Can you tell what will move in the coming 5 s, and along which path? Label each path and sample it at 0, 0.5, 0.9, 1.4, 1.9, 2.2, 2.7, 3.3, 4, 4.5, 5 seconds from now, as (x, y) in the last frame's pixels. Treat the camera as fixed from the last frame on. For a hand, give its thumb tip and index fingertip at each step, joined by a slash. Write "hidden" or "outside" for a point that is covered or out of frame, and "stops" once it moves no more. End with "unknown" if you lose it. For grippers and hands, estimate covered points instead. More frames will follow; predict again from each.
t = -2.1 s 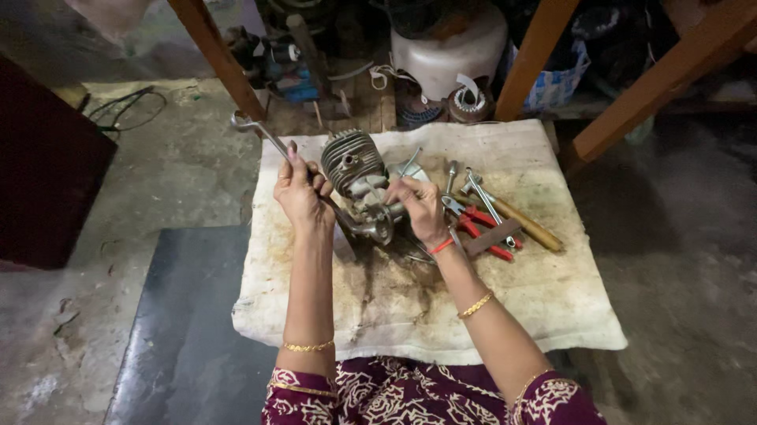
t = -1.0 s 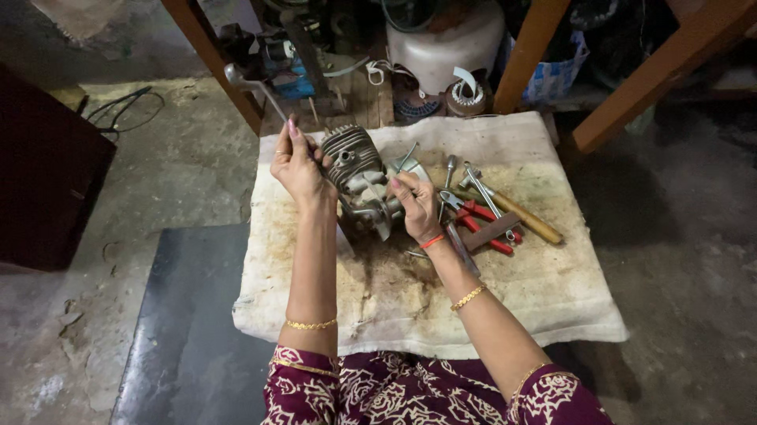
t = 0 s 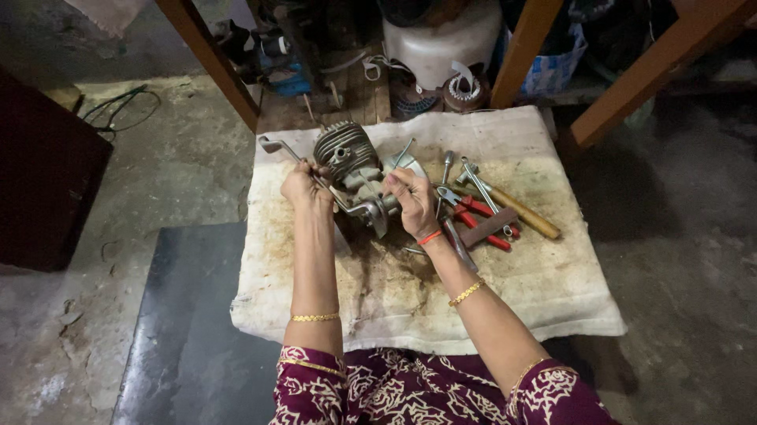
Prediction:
long offset ring spanner: (321, 181) (294, 166) (292, 157) (294, 157) (303, 144) (303, 142) (316, 158) (310, 151) (292, 163) (294, 153) (315, 138)
left hand: (302, 157)/(304, 154) (276, 148)/(263, 134) (286, 144)/(270, 123) (285, 154)/(297, 139) (305, 174)/(327, 146) (307, 171)/(339, 187) (309, 162)/(332, 177) (304, 159)/(329, 176) (292, 175)/(323, 191) (305, 179)/(338, 197) (313, 154)/(336, 176)

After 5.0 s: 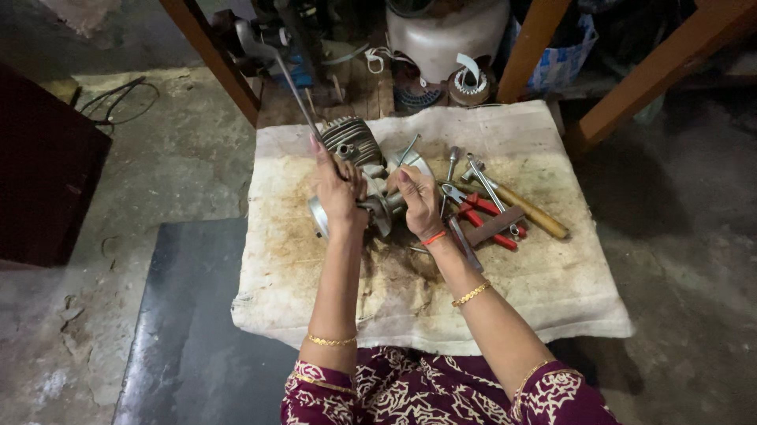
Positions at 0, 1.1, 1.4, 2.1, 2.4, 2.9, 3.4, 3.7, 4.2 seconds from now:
long offset ring spanner: (317, 133) (283, 153) (273, 158) (289, 146) (297, 140) (306, 152) (317, 166) (300, 153) (303, 153)
left hand: (315, 149)/(338, 172) (290, 173)/(324, 197) (275, 186)/(316, 200) (296, 170)/(329, 192) (302, 153)/(328, 184) (304, 155)/(329, 183) (314, 167)/(331, 172) (299, 165)/(328, 174) (301, 164)/(330, 176)
right hand: (402, 172)/(392, 190) (401, 171)/(393, 190) (400, 172)/(391, 189) (399, 172)/(393, 190) (399, 171)/(394, 191) (397, 171)/(392, 192) (401, 172)/(389, 189) (441, 157)/(418, 174) (414, 170)/(425, 193)

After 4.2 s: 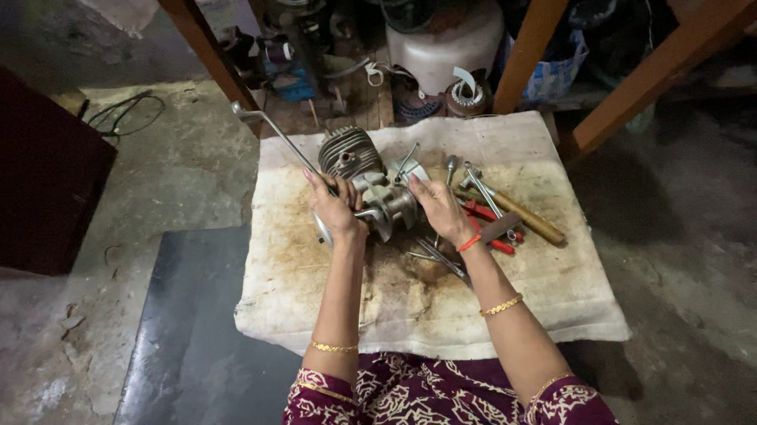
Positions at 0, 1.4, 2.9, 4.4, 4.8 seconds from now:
right hand: (413, 178)/(424, 201) (414, 183)/(424, 202) (415, 183)/(419, 200) (457, 211)/(465, 198) (458, 195)/(458, 176)

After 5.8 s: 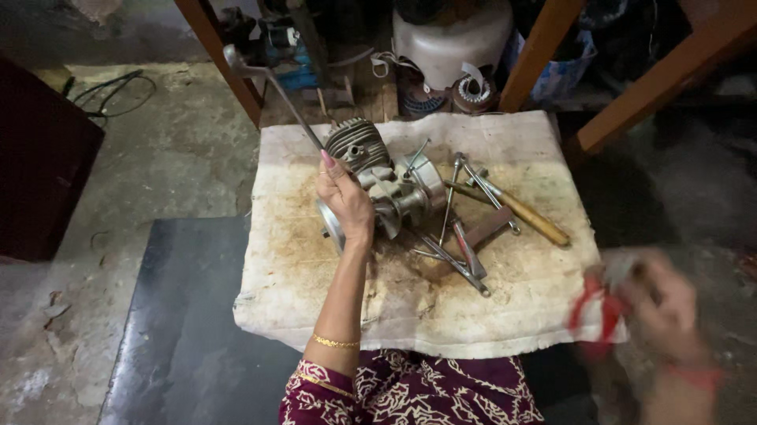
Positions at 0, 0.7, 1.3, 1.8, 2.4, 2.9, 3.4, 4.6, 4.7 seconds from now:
long offset ring spanner: (315, 141) (310, 146) (308, 142) (311, 138) (323, 166) (293, 159) (294, 159) (303, 145) (305, 152)
red-handled pliers: (601, 305) (594, 332) (588, 359) stops
left hand: (326, 159)/(347, 179) (320, 163)/(345, 179) (319, 162)/(344, 179) (317, 155)/(341, 175) (319, 156)/(333, 167) (300, 172)/(326, 181) (310, 176)/(331, 187) (312, 159)/(335, 183) (312, 161)/(334, 183)
right hand: (618, 286)/(610, 272) (470, 184)/(469, 182) (424, 182)/(424, 193) stops

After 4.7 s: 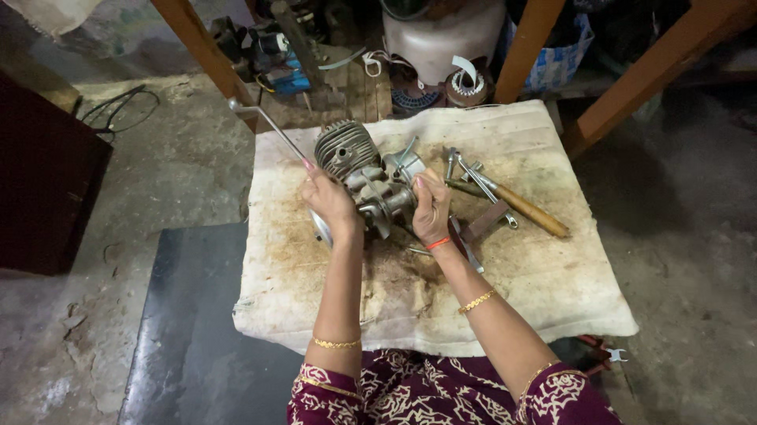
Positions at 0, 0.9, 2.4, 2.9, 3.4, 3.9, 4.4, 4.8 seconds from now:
long offset ring spanner: (300, 156) (284, 160) (296, 160) (291, 164) (296, 155) (302, 141) (315, 166) (281, 170)
left hand: (307, 164)/(331, 185) (301, 178)/(326, 191) (302, 169)/(326, 185) (302, 180)/(331, 197) (311, 175)/(337, 194) (318, 167)/(342, 185) (311, 161)/(329, 177) (286, 181)/(311, 194)

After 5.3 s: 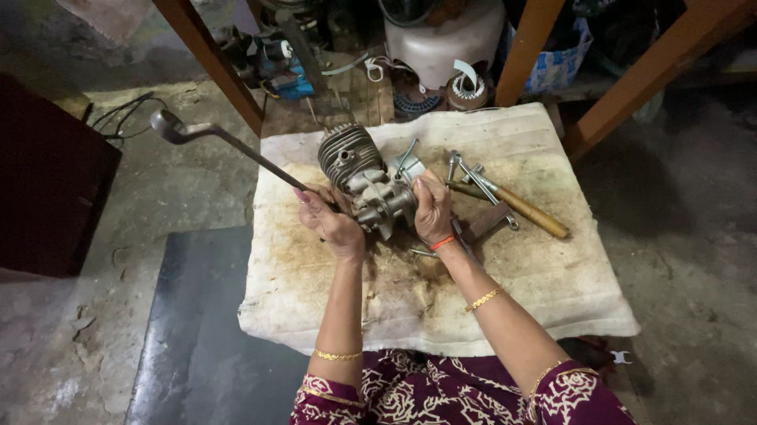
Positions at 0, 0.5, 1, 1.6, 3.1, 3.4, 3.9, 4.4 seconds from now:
long offset ring spanner: (279, 174) (297, 155) (304, 148) (307, 167) (293, 166) (310, 160) (297, 152) (312, 160)
left hand: (302, 195)/(321, 192) (316, 176)/(341, 194) (318, 169)/(341, 195) (309, 173)/(330, 187) (319, 191)/(344, 207) (328, 189)/(353, 205) (314, 175)/(340, 194) (315, 166)/(334, 186)

